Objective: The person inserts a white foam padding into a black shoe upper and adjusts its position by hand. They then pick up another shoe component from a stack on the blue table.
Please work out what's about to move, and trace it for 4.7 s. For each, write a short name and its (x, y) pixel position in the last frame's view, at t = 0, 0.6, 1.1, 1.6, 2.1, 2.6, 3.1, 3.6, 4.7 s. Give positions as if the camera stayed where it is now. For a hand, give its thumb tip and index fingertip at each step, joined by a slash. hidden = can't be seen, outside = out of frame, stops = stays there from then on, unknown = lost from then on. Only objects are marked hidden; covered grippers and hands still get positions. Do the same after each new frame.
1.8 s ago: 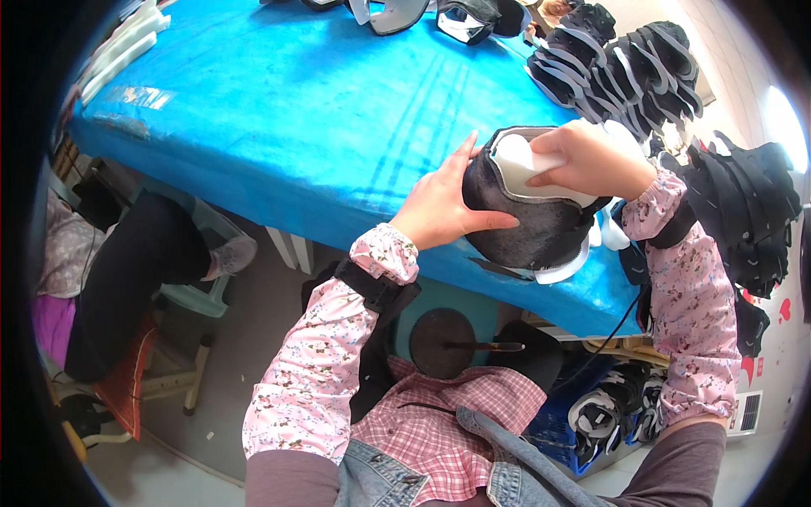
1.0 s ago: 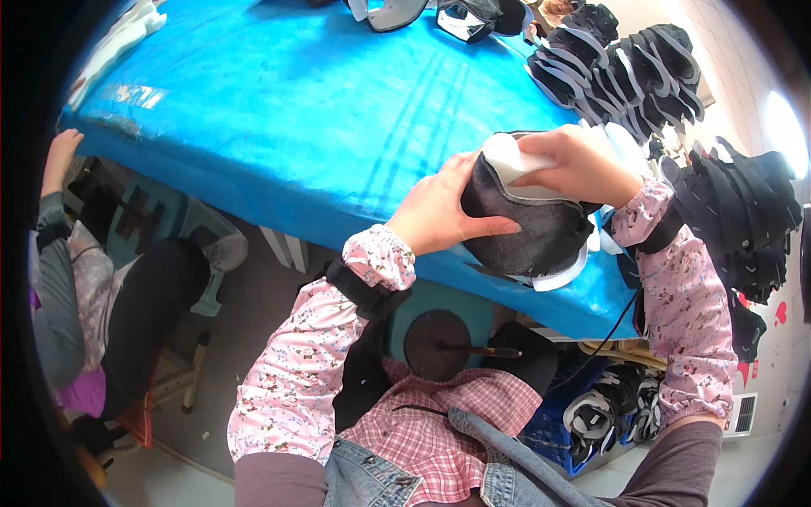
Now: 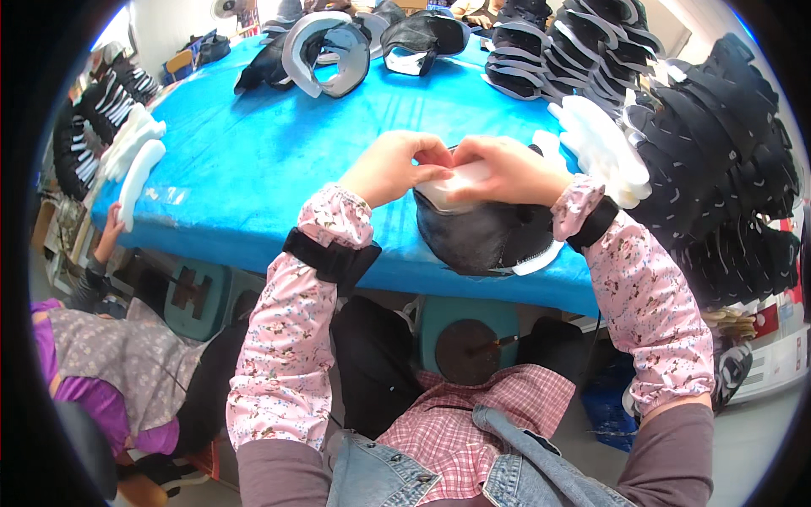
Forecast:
black shoe upper: (488, 226) (484, 225) (484, 222) (481, 220) (478, 219) (474, 175) (485, 195) (489, 201) (495, 183)
white foam padding: (450, 188) (454, 172) (454, 175) (452, 174) (458, 172) (458, 226) (461, 267) (457, 278) (495, 253)
left hand: (444, 164)/(449, 156) (430, 158)/(428, 153) (439, 168)/(429, 156) (433, 163)/(421, 158) (435, 163)/(424, 158) (429, 210)/(416, 196) (421, 249)/(418, 241) (414, 255)/(411, 241) (467, 198)/(481, 162)
right hand: (458, 182)/(459, 160) (507, 171)/(492, 169) (480, 162)/(486, 155) (475, 158)/(482, 152) (474, 153)/(478, 137) (498, 198)/(498, 189) (505, 251)/(495, 235) (506, 272)/(494, 256) (528, 209)/(530, 189)

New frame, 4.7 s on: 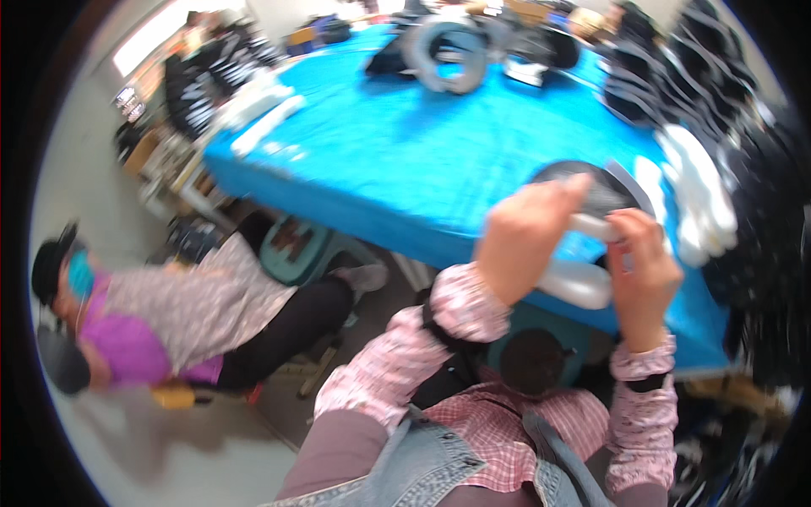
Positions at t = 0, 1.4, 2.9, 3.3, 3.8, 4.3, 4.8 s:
black shoe upper: (589, 203) (578, 207) (583, 220) (586, 221) (588, 222) (583, 221) (585, 183)
white foam padding: (577, 269) (563, 158) (563, 169) (564, 171) (567, 175) (556, 175) (561, 148)
left hand: (563, 212)/(579, 181) (551, 161)/(559, 149) (536, 187)/(537, 183) (538, 189)/(538, 185) (538, 188)/(538, 185) (541, 157)/(548, 165) (547, 192)/(568, 151)
right hand: (616, 235)/(619, 215) (588, 158)/(585, 156) (590, 188)/(584, 183) (591, 192)/(585, 186) (596, 205)/(588, 192) (584, 205)/(584, 189) (600, 188)/(610, 179)

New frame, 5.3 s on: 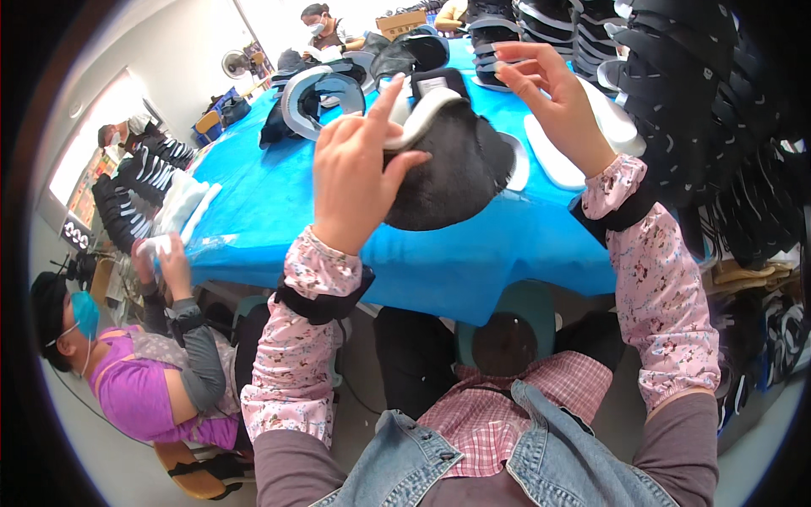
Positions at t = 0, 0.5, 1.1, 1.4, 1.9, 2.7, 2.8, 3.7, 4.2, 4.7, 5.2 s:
black shoe upper: (446, 158) (414, 135) (479, 189) (466, 190) (461, 185) (452, 175) (451, 175) (495, 213) (505, 294) (466, 393) (433, 387)
white foam padding: (416, 117) (379, 87) (490, 194) (467, 206) (461, 208) (473, 205) (470, 208) (560, 274) (599, 333) (553, 427) (520, 430)
left hand: (420, 153)/(404, 80) (403, 111)/(363, 59) (478, 190)/(475, 153) (432, 213)/(449, 192) (434, 207)/(433, 202) (456, 219)/(458, 204) (456, 221)/(462, 200) (461, 247)/(456, 216) (445, 314)/(407, 277) (495, 416)/(497, 387) (487, 439)/(510, 421)
right hand: (503, 84)/(503, 64) (501, 301)/(503, 271) (514, 301)/(511, 279) (495, 215)/(490, 182) (478, 231)/(484, 203) (470, 240)/(486, 213) (466, 239)/(485, 210) (558, 263)/(536, 244) (540, 375)/(534, 346) (509, 442)/(506, 402) (475, 431)/(477, 410)

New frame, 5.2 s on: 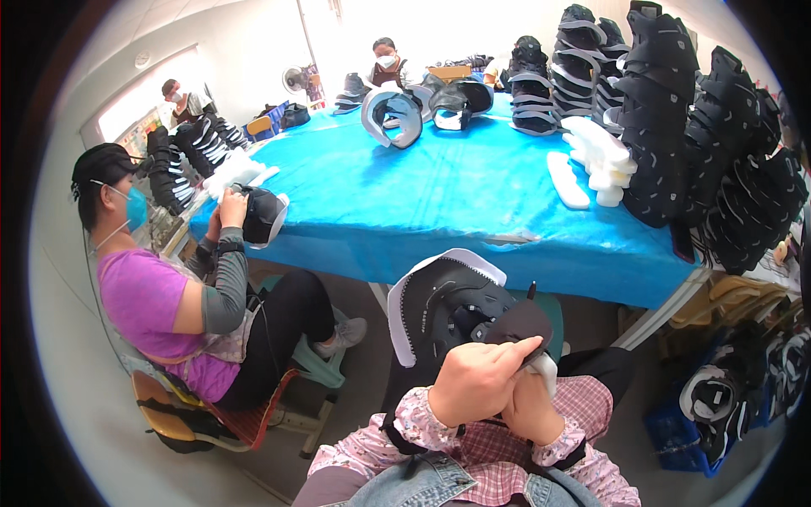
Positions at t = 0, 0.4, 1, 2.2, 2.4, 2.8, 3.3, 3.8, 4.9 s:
black shoe upper: (466, 317) (459, 321) (470, 325) (511, 318) (515, 313) (502, 323) (447, 296) (484, 312) (454, 339)
white foam padding: (542, 368) hidden hidden (558, 331) (553, 328) (535, 308) (490, 259) (507, 310) (541, 300)
left hand: (514, 365)/(539, 332) (519, 371)/(538, 337) (538, 402)/(565, 373) (414, 318)/(413, 292) (456, 349)/(474, 320) (474, 353)/(477, 320) (446, 343)/(439, 307) (462, 363)/(461, 339) (422, 388)/(427, 372)
right hand: (496, 381)/(499, 361) (510, 375)/(503, 353) (500, 400)/(497, 386) (587, 281)/(541, 282) (586, 271)/(541, 268) (537, 303)/(538, 276) (519, 372)/(511, 341) (619, 338)/(622, 332) (653, 353)/(650, 326)

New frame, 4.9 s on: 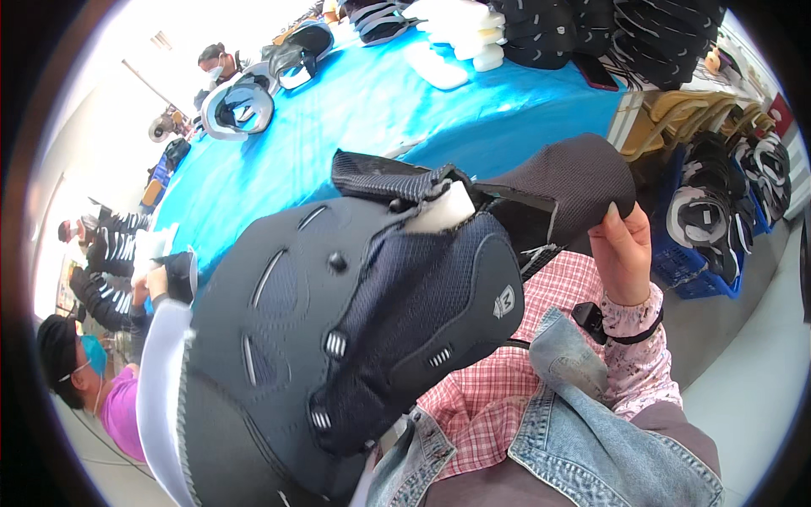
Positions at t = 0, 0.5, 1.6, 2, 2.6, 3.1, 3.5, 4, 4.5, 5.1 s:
black shoe upper: (367, 304) (373, 300) (361, 217) (375, 221) (400, 271) (422, 264) (377, 235) (408, 266) (461, 287) (531, 194)
white foam padding: (441, 210) (437, 210) (392, 330) (416, 300) hidden hidden hidden hidden hidden hidden
left hand: (383, 358)/(376, 341) (372, 358)/(363, 335) (305, 318)/(322, 293) (307, 320)/(325, 288) (323, 327)/(336, 296) (313, 324)/(333, 301) (303, 310)/(315, 282) (336, 316)/(356, 294) (345, 352)/(405, 334) (398, 306)/(437, 272)
right hand: (612, 213)/(593, 181) (611, 217)/(589, 188) (479, 350)/(454, 269) (471, 310)/(464, 249) (504, 266)/(492, 264) (537, 127)/(534, 142) (462, 315)/(453, 239) (506, 269)/(507, 250) (531, 212)/(550, 190) (466, 206)/(482, 191)

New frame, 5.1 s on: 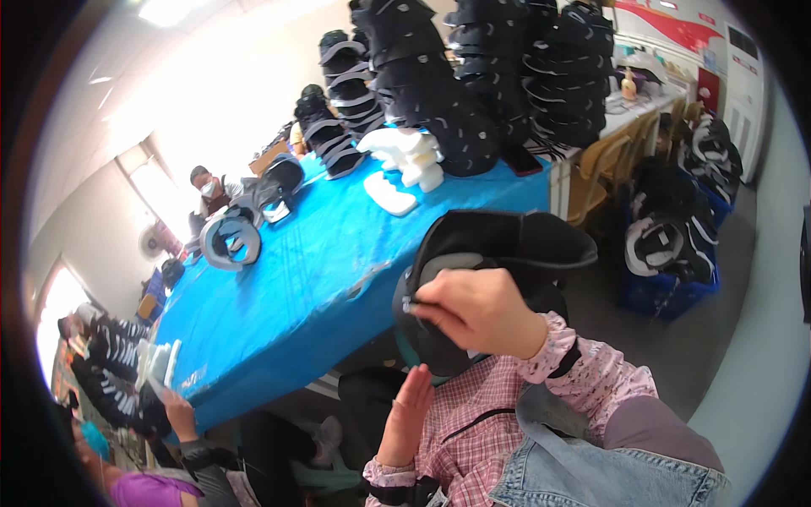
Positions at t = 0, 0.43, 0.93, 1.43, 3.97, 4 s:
black shoe upper: (469, 285) (422, 351) (409, 345) (376, 335) (356, 349) (356, 349)
left hand: (393, 396)/(424, 367) (329, 404)/(380, 357) (352, 381)/(375, 356) (368, 409)/(353, 387) (333, 419)/(343, 387) (333, 419)/(344, 387)
right hand: (424, 305)/(432, 291) (394, 317)/(385, 292) (396, 256)/(415, 249) (454, 167)/(429, 221) (422, 293)/(406, 296) (422, 293)/(406, 296)

